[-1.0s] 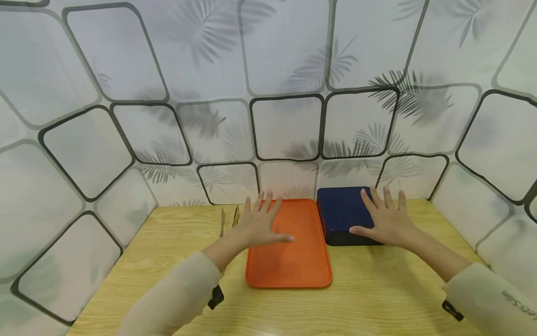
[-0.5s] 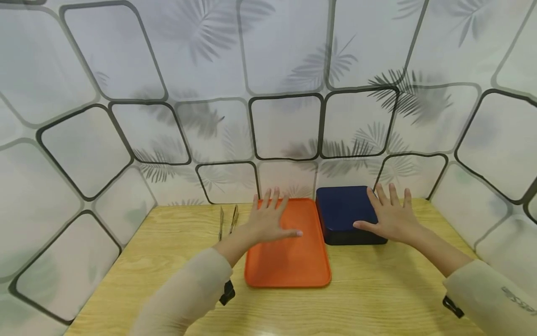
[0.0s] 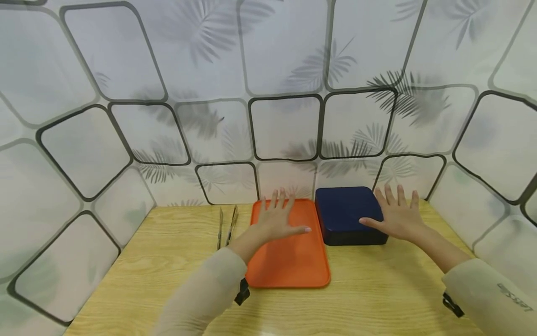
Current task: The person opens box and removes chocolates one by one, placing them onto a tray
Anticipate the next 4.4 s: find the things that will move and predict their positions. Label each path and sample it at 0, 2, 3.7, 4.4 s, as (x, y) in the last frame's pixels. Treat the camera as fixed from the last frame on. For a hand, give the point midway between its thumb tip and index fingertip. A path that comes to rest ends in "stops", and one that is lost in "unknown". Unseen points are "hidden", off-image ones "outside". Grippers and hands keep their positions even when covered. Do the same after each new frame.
left hand: (302, 210) (315, 206) (328, 221) (320, 221)
right hand: (369, 204) (380, 203) (381, 218) (377, 219)

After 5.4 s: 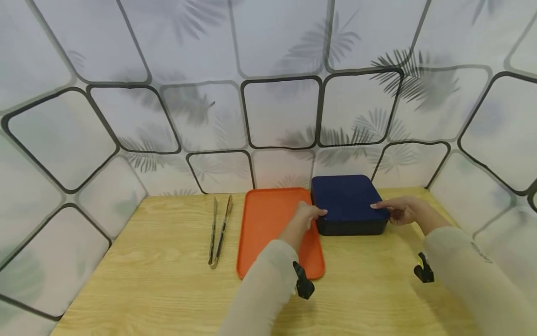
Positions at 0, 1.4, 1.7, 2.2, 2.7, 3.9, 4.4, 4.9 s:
navy blue box lid: (348, 198) (352, 191) (354, 196) (358, 213) (366, 236) (375, 274) (369, 271) (368, 272)
left hand: (314, 208) (323, 202) (323, 208) (326, 229) (329, 255) (340, 294) (337, 296) (333, 290)
right hand: (379, 206) (382, 203) (385, 207) (394, 226) (406, 252) unknown

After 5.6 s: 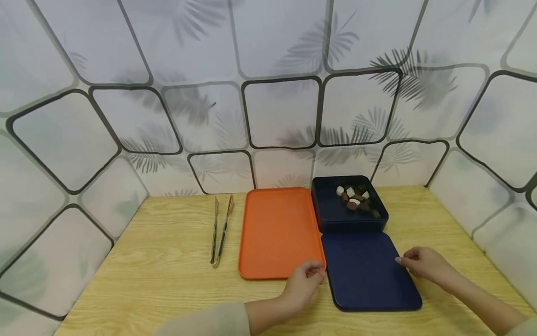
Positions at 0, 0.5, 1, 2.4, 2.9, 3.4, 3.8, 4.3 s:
metal tongs: (221, 231) (221, 231) (221, 231) (221, 227) (220, 226) (221, 222) (219, 222) (223, 218)
left hand: (325, 270) (298, 250) (268, 221) (221, 227) (221, 231) (219, 229) (216, 228) (222, 221)
right hand: (399, 259) (390, 237) (381, 219) (374, 207) unknown

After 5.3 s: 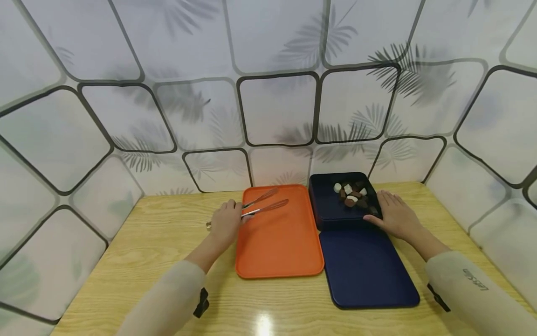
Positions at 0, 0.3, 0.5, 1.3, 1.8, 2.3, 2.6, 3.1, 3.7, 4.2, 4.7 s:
metal tongs: (249, 209) (260, 212) (264, 211) (288, 196) (311, 194) (322, 198) (327, 203) (329, 203) (328, 202) (321, 197) (311, 196)
round brown chocolate: (350, 203) (350, 203) (350, 203) (350, 203) (350, 203) (350, 203) (350, 203) (350, 203) (354, 197) (352, 192) (344, 187)
left hand: (246, 212) (259, 216) (264, 215) (290, 201) (311, 197) (322, 203) (323, 209) (325, 209) (323, 208) (319, 202) (311, 200)

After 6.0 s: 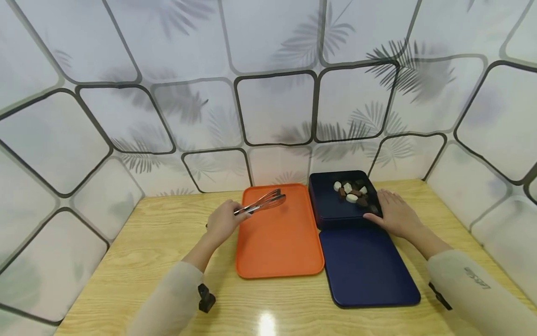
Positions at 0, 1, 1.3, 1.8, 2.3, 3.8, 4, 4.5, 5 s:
metal tongs: (247, 210) (246, 217) (247, 215) (255, 211) (269, 201) (326, 196) (332, 198) (338, 200) (340, 203)
round brown chocolate: (277, 197) (279, 210) stops
left hand: (249, 215) (245, 222) (246, 219) (255, 215) (268, 204) (322, 198) (328, 199) (333, 203) (339, 205)

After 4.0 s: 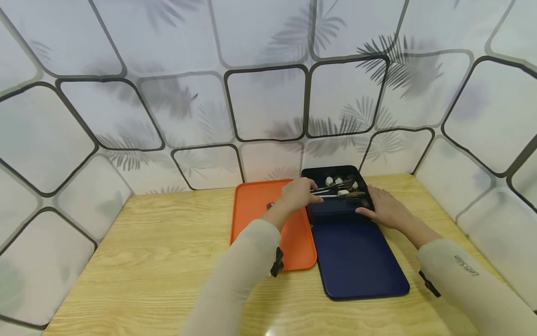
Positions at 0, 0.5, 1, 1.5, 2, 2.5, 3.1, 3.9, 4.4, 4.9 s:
metal tongs: (324, 193) (330, 196) (332, 198) (334, 199) (333, 202) (332, 201) (326, 196) (312, 197) (298, 201) (278, 205)
dark chocolate piece: (365, 203) (365, 203) (365, 203) (365, 203) (363, 201) (362, 199) (357, 195) (348, 192) (333, 192) (314, 195)
left hand: (320, 195) (325, 198) (331, 201) (330, 204) (332, 206) (331, 205) (321, 199) (308, 202) (295, 204) (274, 209)

